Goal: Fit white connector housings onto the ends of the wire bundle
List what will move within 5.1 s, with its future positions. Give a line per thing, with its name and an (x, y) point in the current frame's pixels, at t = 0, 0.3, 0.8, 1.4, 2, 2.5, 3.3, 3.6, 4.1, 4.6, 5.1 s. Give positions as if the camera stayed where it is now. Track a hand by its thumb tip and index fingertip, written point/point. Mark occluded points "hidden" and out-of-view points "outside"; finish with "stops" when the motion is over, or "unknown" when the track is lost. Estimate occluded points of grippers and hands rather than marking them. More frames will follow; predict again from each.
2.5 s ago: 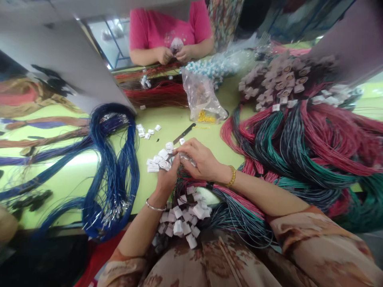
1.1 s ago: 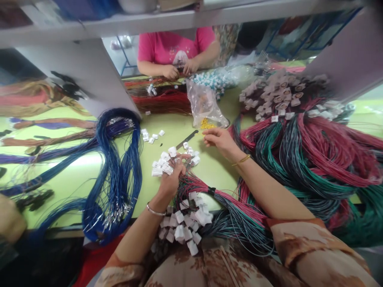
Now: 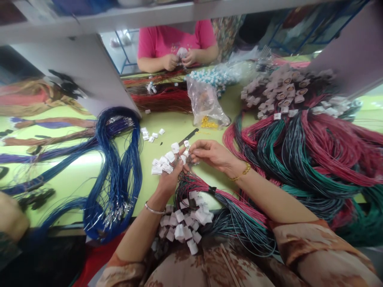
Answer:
left hand: (184, 159)/(185, 150) (186, 160)/(186, 156) (187, 161)/(188, 155) (186, 162)/(184, 157) (181, 158)/(180, 152) (187, 160)/(188, 158) (188, 160)/(187, 155) (188, 161)/(186, 155) (188, 162)/(186, 155) (181, 158)/(180, 155) (181, 159)/(179, 161)
right hand: (191, 153)/(191, 151) (191, 155)/(190, 152) (190, 156)/(185, 159) (189, 160)/(183, 158) (208, 135)/(205, 134) (209, 134)/(211, 135) (192, 148)/(189, 145) (192, 156)/(186, 160) (192, 156)/(190, 161) (186, 155)/(181, 154) (208, 135)/(209, 136)

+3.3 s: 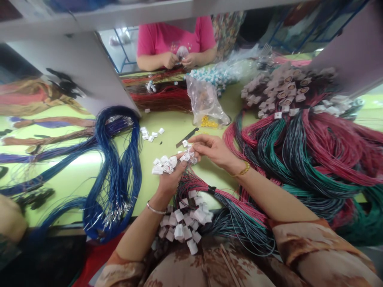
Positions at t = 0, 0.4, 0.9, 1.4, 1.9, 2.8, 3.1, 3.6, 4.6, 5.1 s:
left hand: (188, 160)/(187, 155) (187, 160)/(186, 155) (188, 162)/(186, 155) (181, 158)/(180, 155) (181, 159)/(178, 160) (183, 159)/(180, 153) (184, 160)/(181, 154) (185, 161)/(182, 155) (184, 161)/(183, 157) (185, 162)/(184, 158)
right hand: (191, 147)/(189, 144) (191, 155)/(186, 160) (191, 156)/(190, 160) (186, 154)/(181, 154) (208, 135)/(209, 136) (189, 150)/(188, 147) (190, 151)/(190, 150) (190, 154)/(188, 156) (189, 154)/(187, 157) (191, 156)/(192, 160)

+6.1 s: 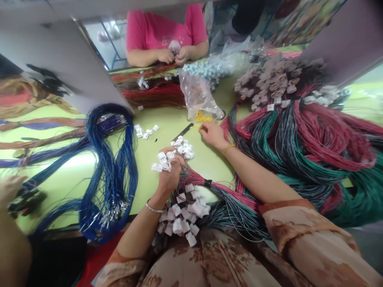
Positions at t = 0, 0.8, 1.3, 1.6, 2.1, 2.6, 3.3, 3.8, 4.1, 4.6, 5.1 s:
right hand: (202, 132)/(201, 131) (185, 144)/(184, 140) (185, 150)/(180, 153) (185, 152)/(182, 155) (178, 161)/(169, 158) (202, 129)/(200, 129) (200, 129)/(200, 130) (184, 142)/(184, 140) (180, 150)/(179, 151) (183, 153)/(181, 157) (180, 153)/(184, 150)

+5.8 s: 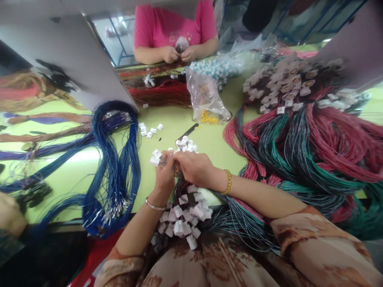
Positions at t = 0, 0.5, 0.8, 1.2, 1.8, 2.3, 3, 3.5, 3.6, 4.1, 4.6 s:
red and grey wire bundle with white connectors: (180, 175) (184, 175) (186, 174) (186, 175) (186, 175) (186, 175) (185, 175) (184, 175) (181, 176) (188, 175) (188, 175)
left hand: (174, 151)/(173, 161) (176, 151)/(177, 157) (178, 151)/(177, 157) (178, 152)/(178, 156) (178, 152)/(178, 156) (178, 152)/(177, 156) (178, 153)/(178, 157) (177, 154)/(177, 159) (175, 153)/(175, 158) (170, 154)/(175, 150) (183, 157)/(179, 151)
right hand: (179, 161)/(174, 161) (181, 155)/(180, 156) (180, 151)/(182, 152) (184, 142)/(190, 146) (188, 146)/(187, 144) (188, 142)/(187, 139) (187, 153)/(183, 157) (183, 158)/(177, 158) (180, 162)/(170, 158) (203, 128)/(202, 129) (194, 131)/(197, 131)

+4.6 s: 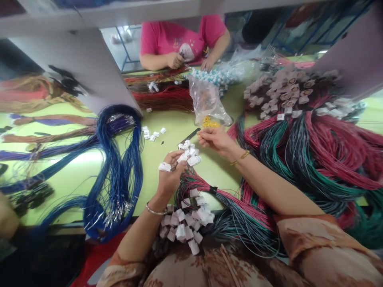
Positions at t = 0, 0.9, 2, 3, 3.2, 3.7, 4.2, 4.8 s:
left hand: (187, 161)/(182, 155) (187, 162)/(183, 157) (184, 160)/(181, 159) (171, 159)/(176, 162) (189, 164)/(186, 162) (182, 161)/(190, 158) (181, 159)/(187, 158) (181, 161)/(170, 143)
right hand: (197, 135)/(199, 135) (193, 155)/(189, 159) (188, 166)/(176, 160) (198, 134)/(201, 133) (192, 149)/(191, 148) (192, 161)/(188, 166) (189, 167)/(178, 164) (243, 157)/(240, 152)

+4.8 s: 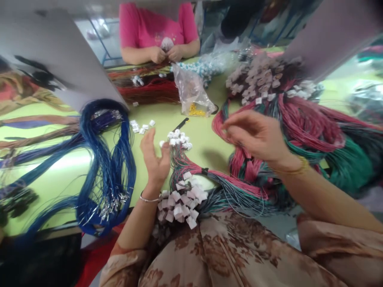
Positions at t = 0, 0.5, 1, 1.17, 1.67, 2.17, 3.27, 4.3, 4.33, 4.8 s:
red and grey wire bundle with white connectors: (186, 166) (192, 170) (189, 173) (191, 175) (194, 204) (202, 225) (188, 218) (200, 218) stops
red, green and grey wire bundle with white connectors: hidden (269, 200) (281, 217) (285, 222) outside (221, 120) (159, 150) (154, 153) (152, 155) (147, 159)
left hand: (172, 145)/(160, 130) (203, 179)/(197, 173) (198, 180)/(189, 174) (201, 183)/(190, 172) (202, 213)/(189, 205) (212, 231)/(200, 223) (179, 220)/(177, 226) (162, 174)/(164, 174) (156, 176)/(157, 177) (145, 176)/(143, 165)
right hand: (226, 132)/(223, 128) (272, 222)/(282, 227) unknown

